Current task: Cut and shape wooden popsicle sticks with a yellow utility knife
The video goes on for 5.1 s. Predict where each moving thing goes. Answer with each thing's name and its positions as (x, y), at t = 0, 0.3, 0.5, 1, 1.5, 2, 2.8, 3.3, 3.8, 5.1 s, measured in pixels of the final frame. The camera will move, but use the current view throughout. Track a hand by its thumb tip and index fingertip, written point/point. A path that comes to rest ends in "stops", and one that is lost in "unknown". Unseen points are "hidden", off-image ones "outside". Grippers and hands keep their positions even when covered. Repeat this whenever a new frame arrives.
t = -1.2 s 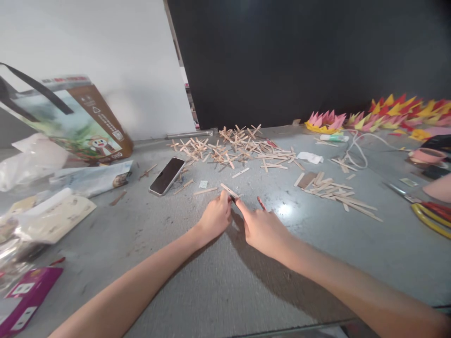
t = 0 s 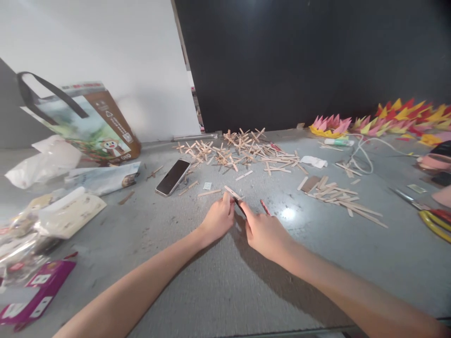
yellow and black utility knife: (240, 208) (249, 204) (250, 210) (249, 212) (248, 212) (247, 212) (240, 209) (240, 209) (241, 209) (245, 208)
wooden popsicle stick: hidden hidden (228, 199) (228, 200) (229, 201) (230, 201) (236, 201) (239, 201) stops
left hand: (230, 205)/(233, 206) (232, 202)/(232, 205) (231, 200)/(232, 202) (232, 200)/(233, 202) (231, 201)/(232, 203) (232, 202)/(232, 204) (230, 206)/(230, 211) (233, 206)/(230, 212) stops
right hand: (251, 223)/(240, 204) (253, 215)/(244, 195) (253, 218)/(245, 202) (252, 218)/(243, 204) (251, 219)/(242, 204) (251, 220)/(242, 203) (255, 224)/(242, 205) (254, 225)/(241, 205) (258, 227)/(243, 205) (247, 215)/(253, 222)

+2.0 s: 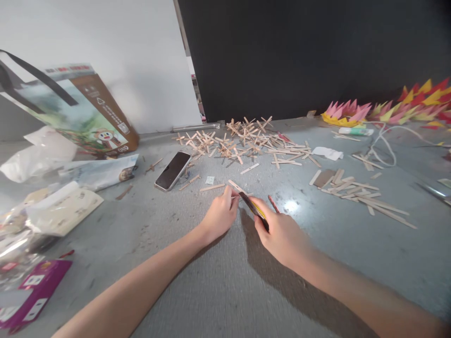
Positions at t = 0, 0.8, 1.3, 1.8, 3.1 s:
yellow and black utility knife: (254, 209) (246, 206) (246, 206) (247, 206) (251, 205)
wooden popsicle stick: (235, 197) (241, 197) (244, 197) (246, 196) (248, 199)
left hand: (237, 198)/(237, 201) (235, 203)/(235, 208) (239, 203)/(235, 209) (240, 204)/(237, 209) (239, 207)/(235, 212)
right hand: (259, 219)/(249, 200) (263, 223)/(248, 202) (262, 224)/(248, 202) (267, 226)/(250, 201) (254, 212)/(260, 219)

